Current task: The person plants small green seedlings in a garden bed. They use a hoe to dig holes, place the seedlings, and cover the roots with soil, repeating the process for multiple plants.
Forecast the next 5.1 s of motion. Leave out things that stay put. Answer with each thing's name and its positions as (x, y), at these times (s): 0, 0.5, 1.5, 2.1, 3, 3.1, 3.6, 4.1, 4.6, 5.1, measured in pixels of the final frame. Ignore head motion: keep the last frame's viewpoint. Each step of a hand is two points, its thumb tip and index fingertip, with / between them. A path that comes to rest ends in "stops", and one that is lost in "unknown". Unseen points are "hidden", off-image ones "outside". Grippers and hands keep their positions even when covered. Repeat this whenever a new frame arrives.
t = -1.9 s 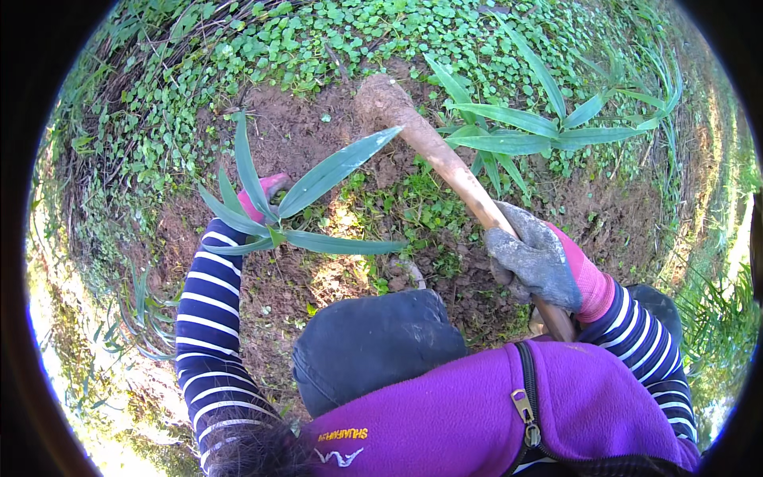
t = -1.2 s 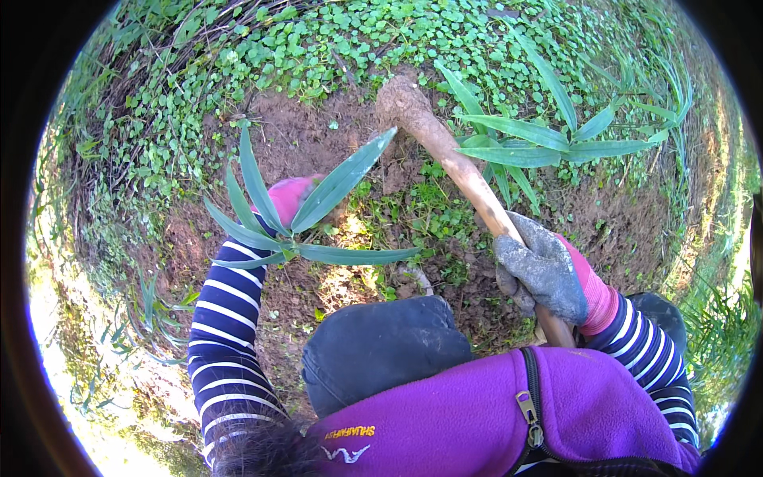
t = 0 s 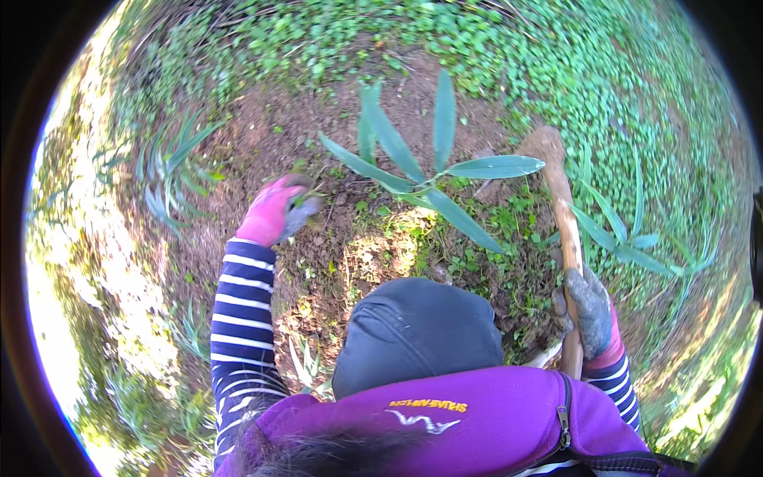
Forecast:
short hoe with wooden handle: (563, 209) (560, 214) (559, 219) (602, 212) (455, 100) (447, 81) (465, 120) (288, 94) (332, 43) (455, 98)
left hand: (311, 203)/(304, 189) (384, 231)/(375, 211) (283, 178)/(278, 164) (367, 203)/(366, 201) (344, 198)/(342, 198) (350, 200)/(342, 198) (355, 203)/(344, 200) (348, 200)/(346, 198) (353, 202)/(336, 199) (344, 203)/(332, 195)
right hand: (570, 269)/(557, 255) (567, 273)/(554, 256) (565, 273)/(550, 259) (599, 291)/(587, 259) (491, 165)/(486, 160) (486, 140)/(487, 141) (488, 173)/(483, 180) (329, 119)/(343, 111) (389, 91)/(397, 83) (503, 162)/(497, 166)

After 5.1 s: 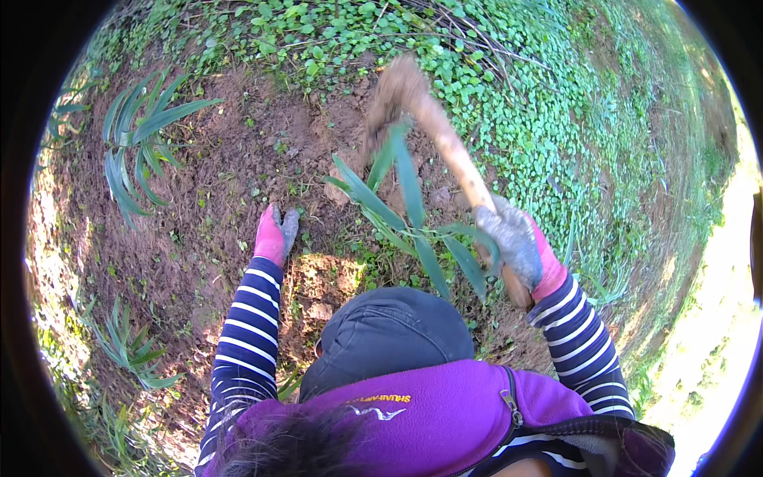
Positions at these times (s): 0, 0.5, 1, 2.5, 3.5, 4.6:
short hoe with wooden handle: (451, 149) (479, 200) (504, 238) (569, 239) (572, 263) (608, 329)
clump of green weeds with soil: hidden hidden (478, 284) (478, 284) (478, 284) (458, 235)
left hand: (285, 213)/(274, 202) (292, 235)/(289, 228) (394, 287)/(418, 271) (404, 245)/(419, 232) (413, 264)/(427, 249) (390, 214)/(411, 201)
right hand: (481, 213)/(469, 212) (491, 243)/(480, 254) (506, 278)/(484, 274) (543, 302)/(540, 279) (559, 335)/(543, 313) (596, 363)/(577, 348)

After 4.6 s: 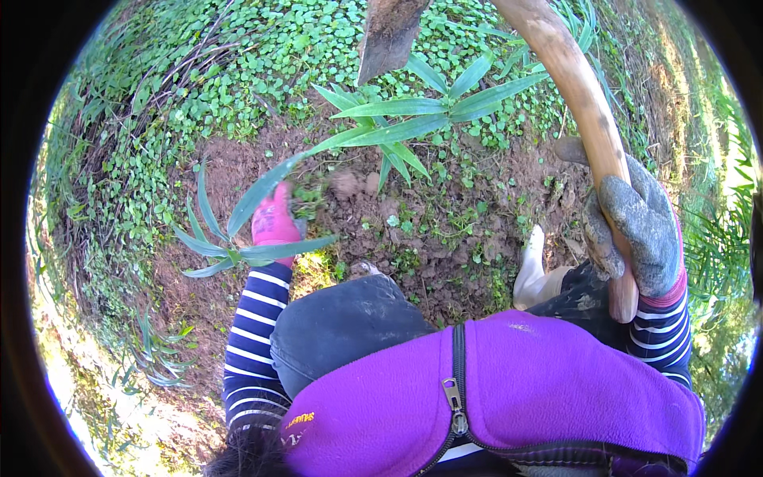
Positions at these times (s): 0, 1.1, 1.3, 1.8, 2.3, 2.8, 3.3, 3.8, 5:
short hoe with wooden handle: (581, 89) (566, 67) (577, 71) (563, 60) (574, 63) (554, 49) (531, 89) (645, 235) (663, 267)
clump of green weeds with soil: (305, 197) (333, 200) (250, 156) (320, 217) (327, 214) (336, 212) (329, 276) (487, 369) hidden
left hand: (299, 216)/(296, 191) (325, 210)/(312, 179) (270, 185)/(259, 170) (327, 249)/(320, 213) (360, 174)/(349, 130) (331, 245)/(328, 216) (342, 306)/(333, 287) (456, 365)/(427, 326) (439, 264)/(433, 250)
right hand: (607, 174)/(569, 162) (607, 158)/(568, 144) (611, 156)/(573, 141) (611, 157)/(575, 145) (617, 154)/(580, 141) (600, 129)/(563, 124) (604, 234)/(572, 206) (669, 370)/(652, 332) (679, 364)/(664, 343)

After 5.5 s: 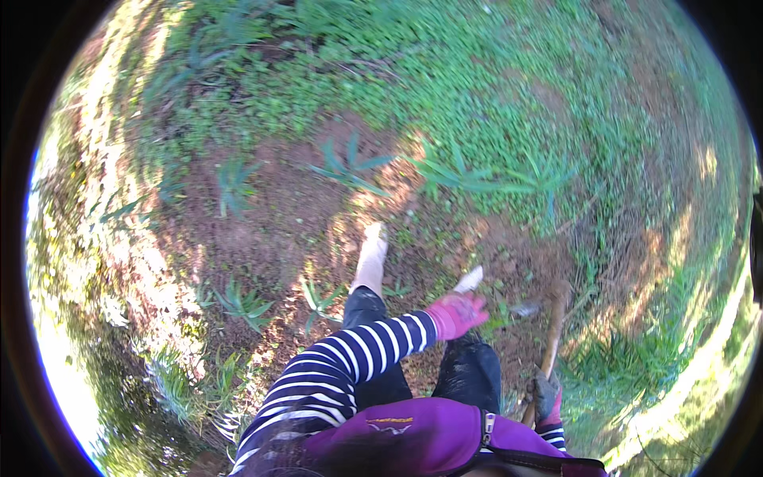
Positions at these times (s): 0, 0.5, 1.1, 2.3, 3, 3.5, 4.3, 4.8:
short hoe with wooden handle: (554, 336) (554, 240) (560, 255) (539, 390) (522, 299) (486, 236) (492, 199) (505, 206)
left hand: (465, 319)/(478, 312) (106, 442)/(101, 440) (273, 378)/(274, 367) (241, 289)/(243, 284) (379, 264)/(383, 257) (444, 279)/(447, 275) (448, 274)/(445, 266) (429, 269)/(432, 263)
right hand: (541, 372)/(538, 371) (519, 270)/(519, 275) (555, 267)/(555, 273) (526, 403)/(522, 411) (511, 321)/(510, 326) (477, 253)/(478, 258) (478, 215)/(476, 221) (489, 225)/(482, 229)

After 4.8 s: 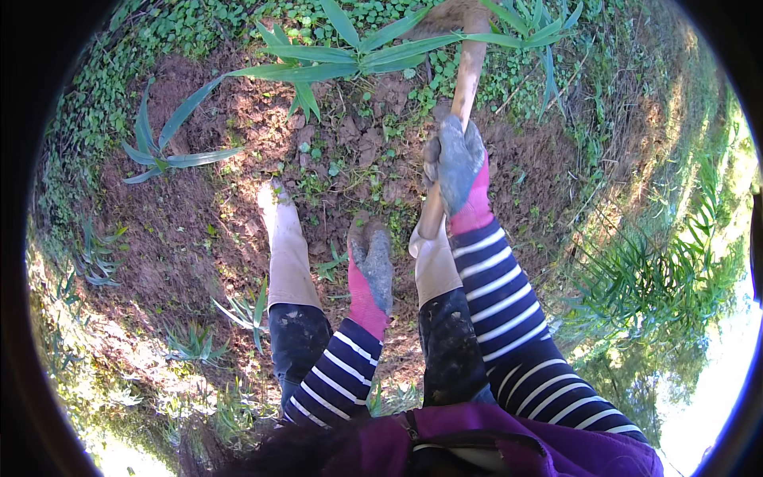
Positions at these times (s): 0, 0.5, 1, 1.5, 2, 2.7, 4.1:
short hoe with wooden handle: (466, 86) (449, 99) (445, 107) (462, 133) (432, 147) (491, 145) (488, 131)
left hand: (362, 232)/(365, 215) (372, 233)/(369, 218) (376, 233)/(374, 218) (375, 234)/(374, 223) (379, 235)/(371, 219) (351, 231)/(344, 218) (362, 228)/(354, 216)
right hand: (443, 129)/(432, 138) (437, 148)/(430, 149) (457, 162)/(442, 167) (462, 177)/(452, 178) (434, 185)/(423, 189) (488, 175)/(461, 169) (468, 152)/(449, 150)

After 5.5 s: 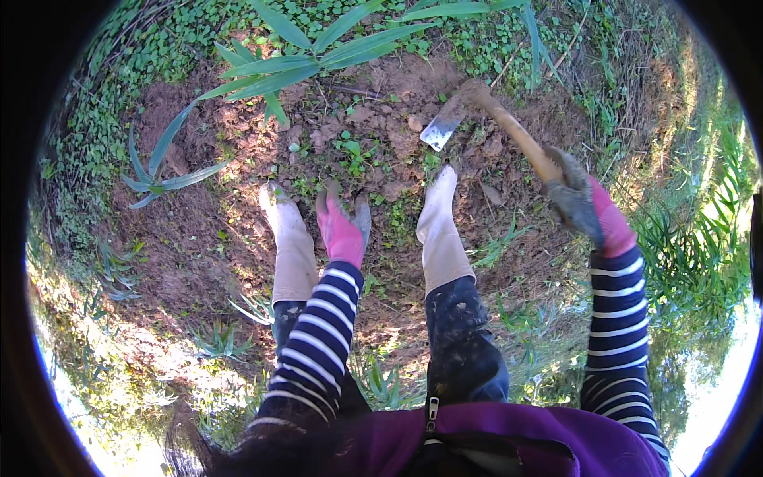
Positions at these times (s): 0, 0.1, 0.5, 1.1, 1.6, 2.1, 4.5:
small bunch of leafy green weeds: (354, 153) (354, 153) (358, 135) (331, 177) (368, 191) (348, 163) (356, 195)
left hand: (356, 201)/(336, 181) (370, 182)/(351, 154) (349, 159)/(345, 153) (337, 174)/(332, 172) (352, 200)/(337, 188) (321, 173)/(332, 165) (345, 199)/(342, 193)
right hand: (544, 185)/(544, 152) (556, 178)/(554, 143) (545, 181)/(542, 150) (541, 185)/(537, 155) (537, 187)/(533, 157) (535, 185)/(530, 155) (526, 179)/(525, 160)

